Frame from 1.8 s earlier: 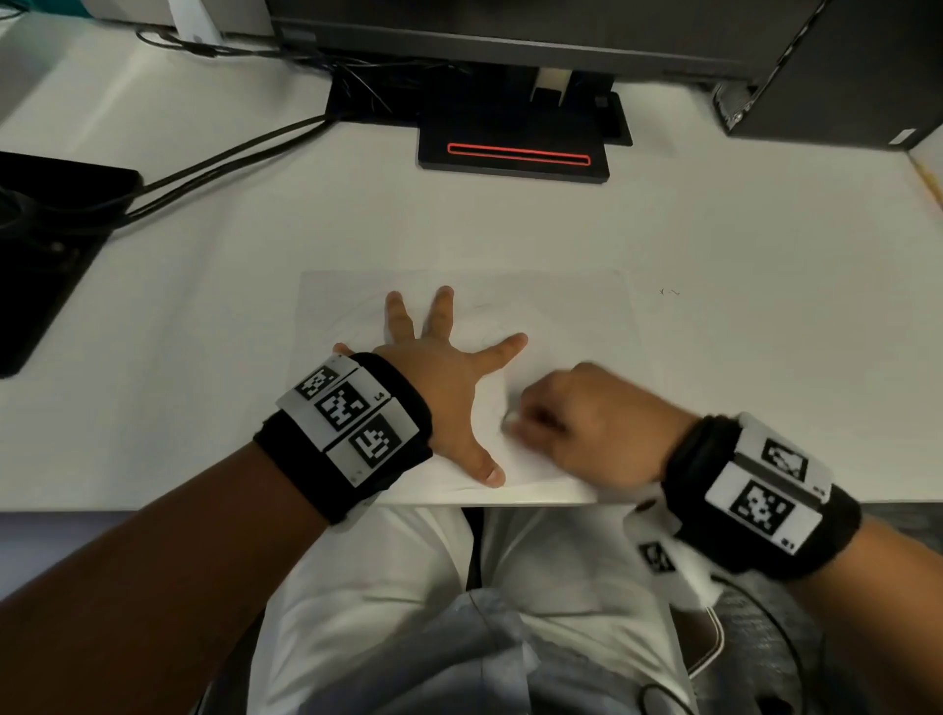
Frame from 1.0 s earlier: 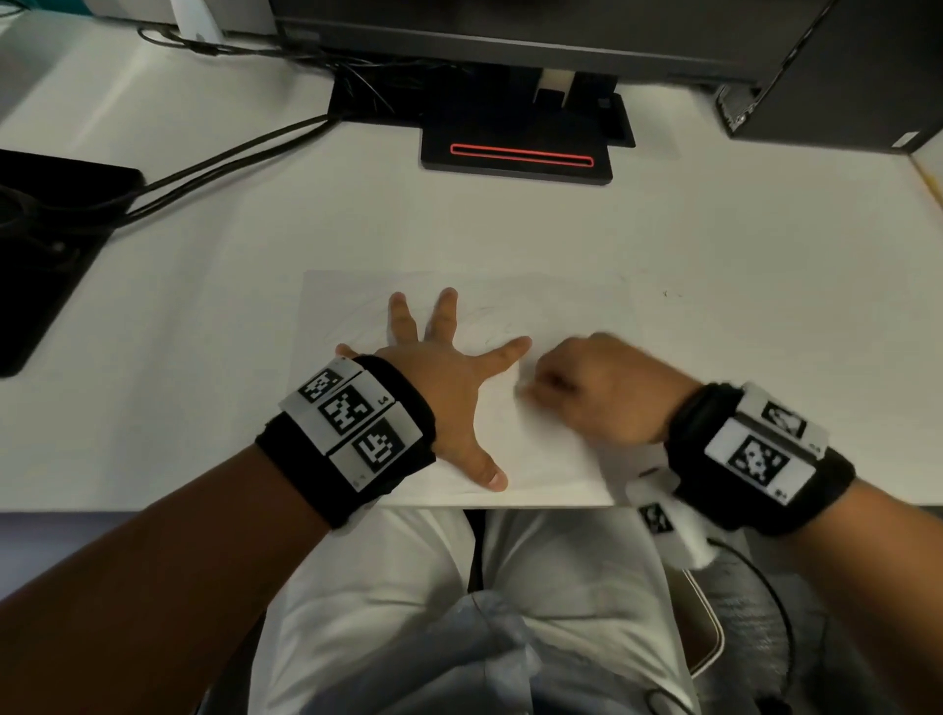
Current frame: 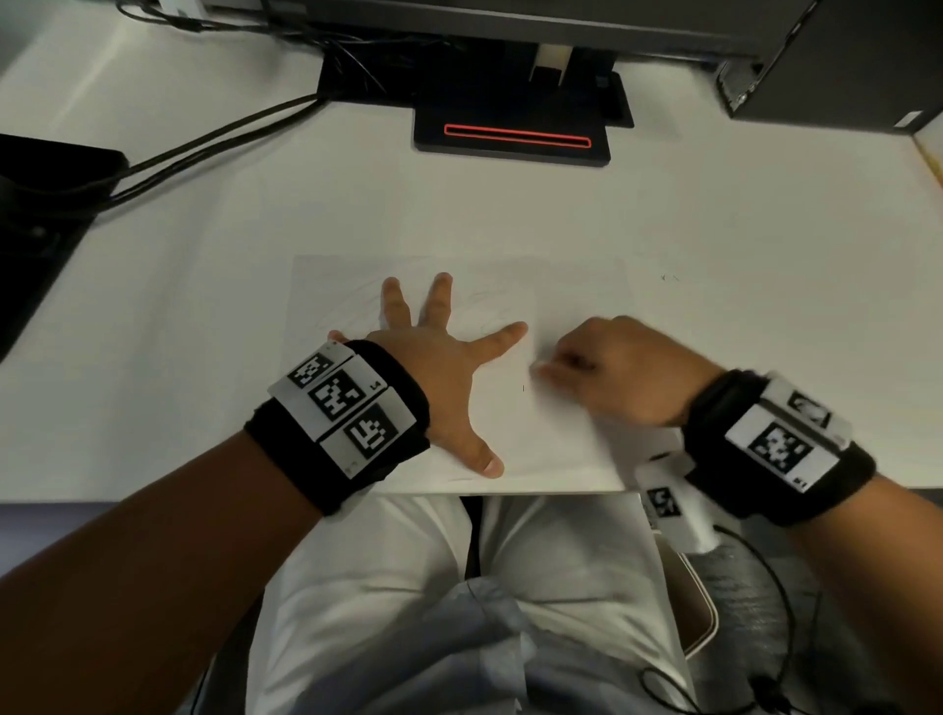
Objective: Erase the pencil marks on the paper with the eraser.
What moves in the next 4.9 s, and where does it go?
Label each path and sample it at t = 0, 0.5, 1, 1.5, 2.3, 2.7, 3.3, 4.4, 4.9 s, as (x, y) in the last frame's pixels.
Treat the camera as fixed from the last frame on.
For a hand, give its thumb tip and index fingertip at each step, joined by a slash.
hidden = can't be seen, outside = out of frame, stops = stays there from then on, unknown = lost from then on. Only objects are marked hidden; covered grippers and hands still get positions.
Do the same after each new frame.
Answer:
small white eraser: (536, 367) (625, 295) (679, 272) (635, 253) (489, 359) (519, 304) (512, 296) hidden hidden
left hand: (500, 478)/(520, 324) (495, 483)/(503, 303) (496, 482)/(501, 310) (501, 451)/(497, 308) (484, 406)/(482, 286) (486, 405)/(482, 286) (485, 408)/(481, 288) (483, 410)/(444, 288) (483, 411)/(443, 289)
right hand: (534, 363)/(578, 393) (625, 289)/(597, 306) (677, 267)/(662, 277) (640, 245)/(625, 261) (491, 355)/(533, 384) (516, 296)/(550, 329) (509, 288)/(543, 322) (551, 259)/(562, 285) (539, 255)/(556, 289)

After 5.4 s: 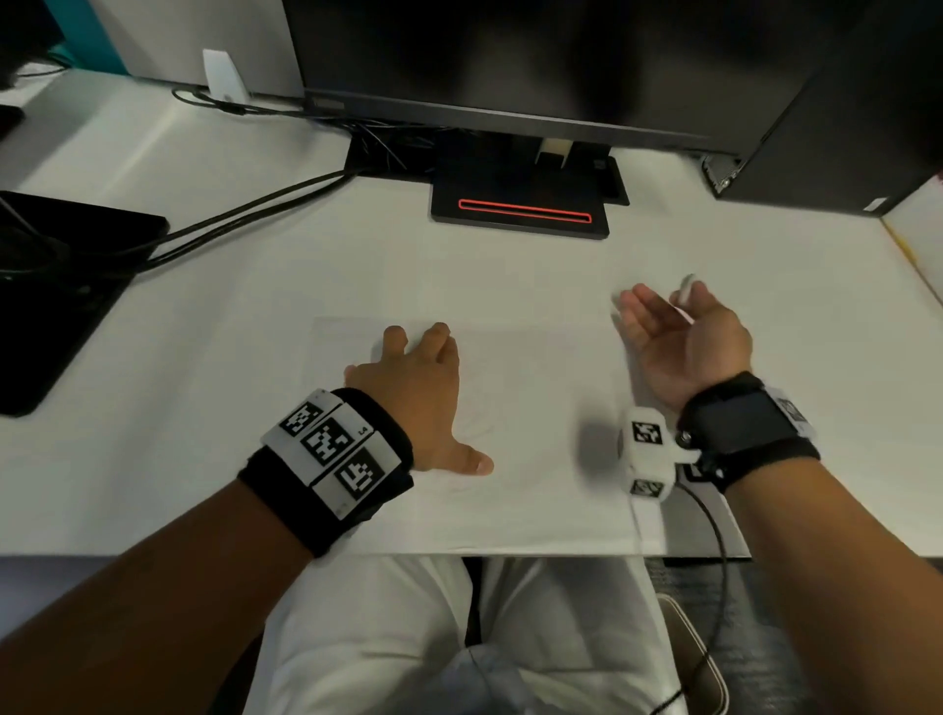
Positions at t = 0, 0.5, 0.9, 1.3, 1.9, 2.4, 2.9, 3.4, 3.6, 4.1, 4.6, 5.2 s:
small white eraser: (687, 289) (651, 303) (595, 324) (538, 345) (454, 377) hidden hidden hidden (472, 425) (490, 430) (517, 418) hidden
left hand: (490, 470)/(444, 345) (471, 480)/(443, 359) (464, 468)/(441, 352) (465, 464)/(446, 338) (464, 463)/(446, 339) (464, 464)/(446, 337) (465, 466)/(443, 341) (467, 470)/(444, 339) (467, 469)/(443, 339) (468, 468)/(442, 339) (470, 468)/(441, 338) (445, 495)/(439, 340)
right hand: (687, 287)/(673, 298) (652, 295)/(642, 313) (513, 331)/(530, 366) (490, 342)/(512, 376) (462, 366)/(494, 399) (475, 364)/(507, 398) (489, 372)/(522, 405) (487, 394)/(524, 426) (475, 417)/(518, 446) (490, 427)/(529, 460) (508, 419)/(544, 452) (545, 387)/(561, 426)

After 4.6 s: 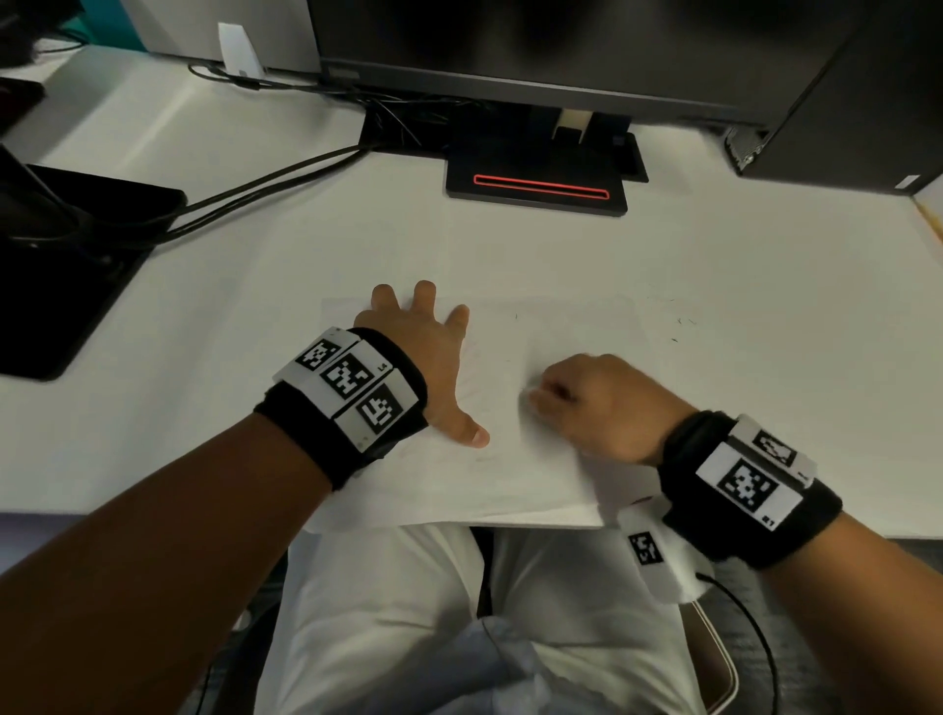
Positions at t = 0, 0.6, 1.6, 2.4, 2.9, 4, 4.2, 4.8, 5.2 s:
small white eraser: (532, 391) hidden (608, 271) (625, 283) (524, 391) (541, 444) (509, 419) (528, 409) (499, 430)
white sheet of paper: (477, 404) (477, 402) (476, 404) (474, 407) (477, 382) stops
left hand: (484, 440)/(456, 313) (459, 466)/(453, 314) (429, 484)/(423, 326) (425, 491)/(439, 327) (460, 467)/(495, 329) (463, 483)/(514, 363) (460, 482)/(513, 357) stops
right hand: (523, 391)/(559, 425) (560, 359)/(577, 398) (606, 272)/(578, 281) (622, 281)/(603, 292) (525, 388)/(557, 424) (544, 437)/(586, 465) (496, 413)/(511, 448) (529, 400)/(565, 440) (493, 427)/(525, 460)

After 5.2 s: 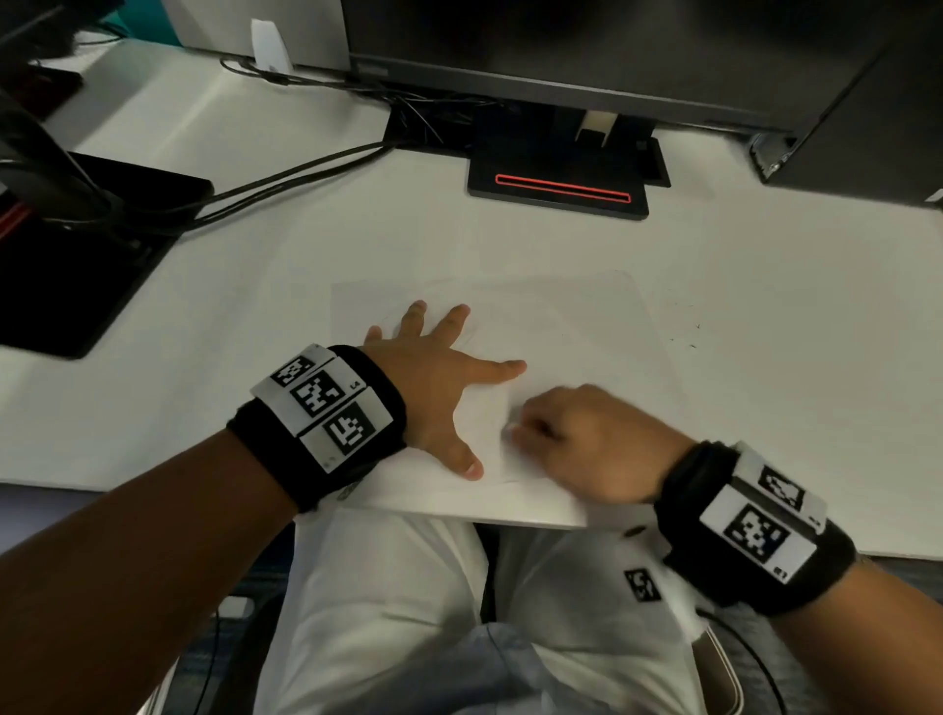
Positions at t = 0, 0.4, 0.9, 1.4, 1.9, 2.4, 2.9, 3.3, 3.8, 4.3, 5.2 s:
small white eraser: (513, 427) (505, 412) (480, 436) (481, 420) (539, 346) (618, 294) (525, 348) (490, 398) (479, 402) (472, 383) (468, 387)
left hand: (478, 475)/(524, 356) (480, 474)/(523, 357) (480, 474)/(523, 357) (476, 476)/(520, 356) (458, 477)/(504, 325) (417, 461)/(450, 317) (461, 446)/(470, 320) (463, 446)/(485, 323) (462, 449)/(484, 324) (465, 447)/(485, 324) (467, 430)/(456, 324)
right hand: (507, 424)/(538, 459) (503, 405)/(539, 441) (479, 433)/(516, 466) (479, 415)/(508, 446) (542, 339)/(562, 378) (619, 289)/(593, 297) (528, 340)/(539, 374) (495, 387)/(533, 419) (485, 392)/(521, 422) (478, 377)/(515, 404) (475, 382)/(509, 414)

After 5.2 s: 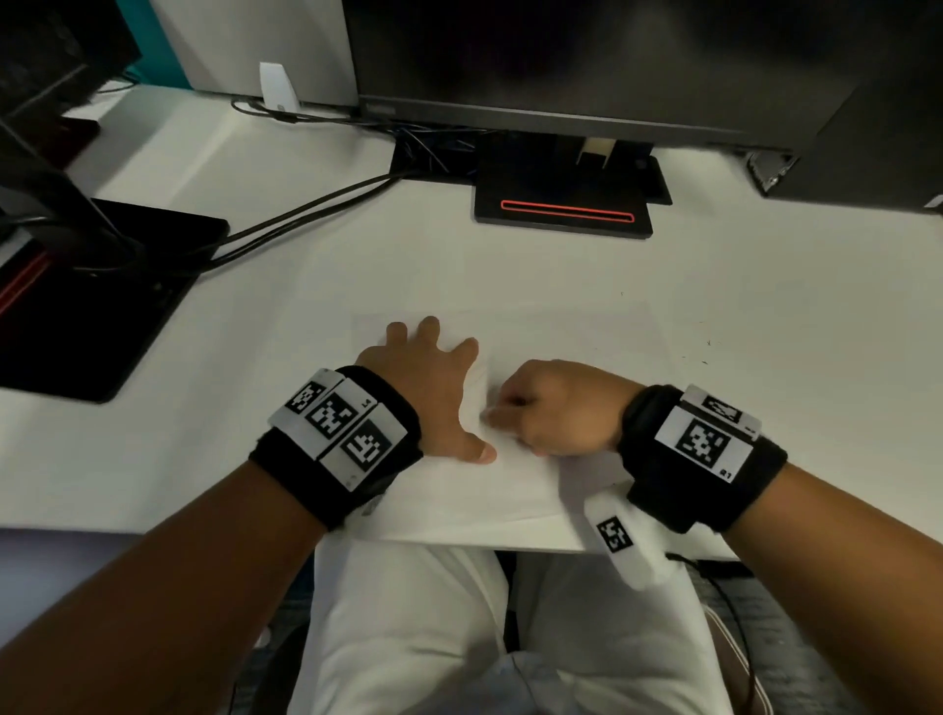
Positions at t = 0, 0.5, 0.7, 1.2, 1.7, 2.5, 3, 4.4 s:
small white eraser: (486, 414) (491, 389) (494, 388) (503, 385) (512, 382) (670, 263) (549, 391) hidden
left hand: (487, 457)/(470, 350) (481, 447)/(463, 355) (482, 448)/(471, 344) (483, 447)/(474, 340) (446, 483)/(461, 331) (463, 440)/(455, 342) (471, 470)/(484, 342) (479, 420)/(466, 336)
right hand: (493, 409)/(529, 439) (496, 384)/(527, 413) (508, 354)/(535, 386) (501, 356)/(534, 388) (494, 374)/(496, 391) (667, 260)/(656, 274) (554, 384)/(588, 414) (490, 360)/(518, 389)

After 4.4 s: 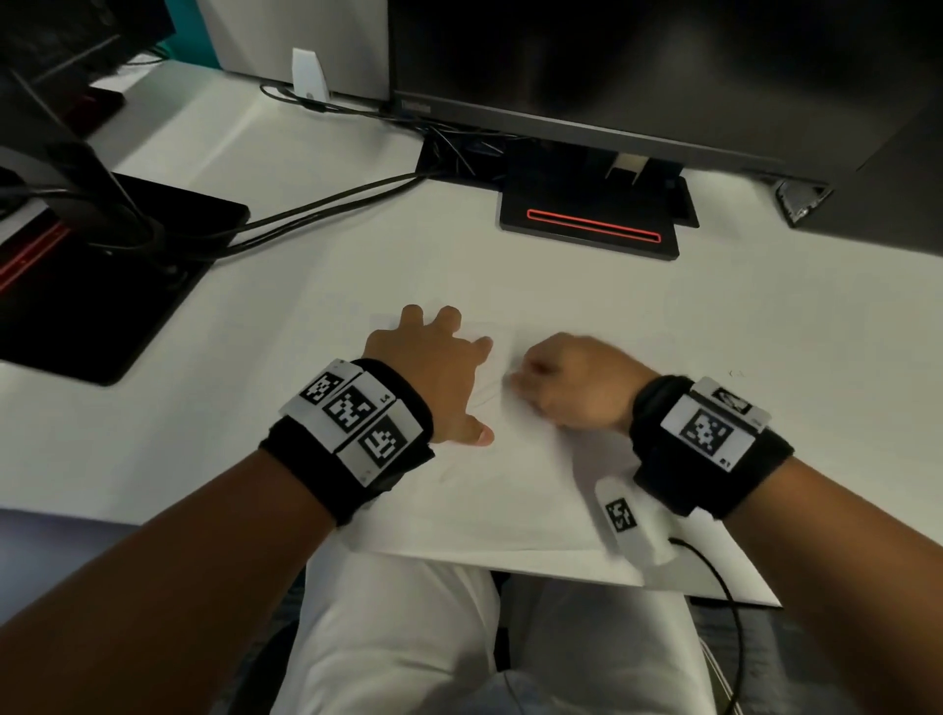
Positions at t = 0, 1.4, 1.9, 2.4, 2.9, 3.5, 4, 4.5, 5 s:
small white eraser: hidden hidden hidden hidden hidden (487, 357) (594, 328) (621, 341) (655, 365)
left hand: (492, 435)/(483, 346) (490, 438)/(454, 355) (489, 439)/(452, 359) (490, 438)/(454, 359) (487, 439)/(455, 357) (458, 478)/(444, 366) (449, 487)/(435, 351) (461, 502)/(454, 350) (427, 500)/(427, 338)
right hand: (508, 374)/(535, 406) (505, 356)/(534, 386) (508, 344)/(537, 375) (491, 353)/(523, 382) (478, 362)/(505, 394) (483, 346)/(469, 371) (584, 324)/(568, 345) (612, 337)/(599, 362) (645, 356)/(624, 385)

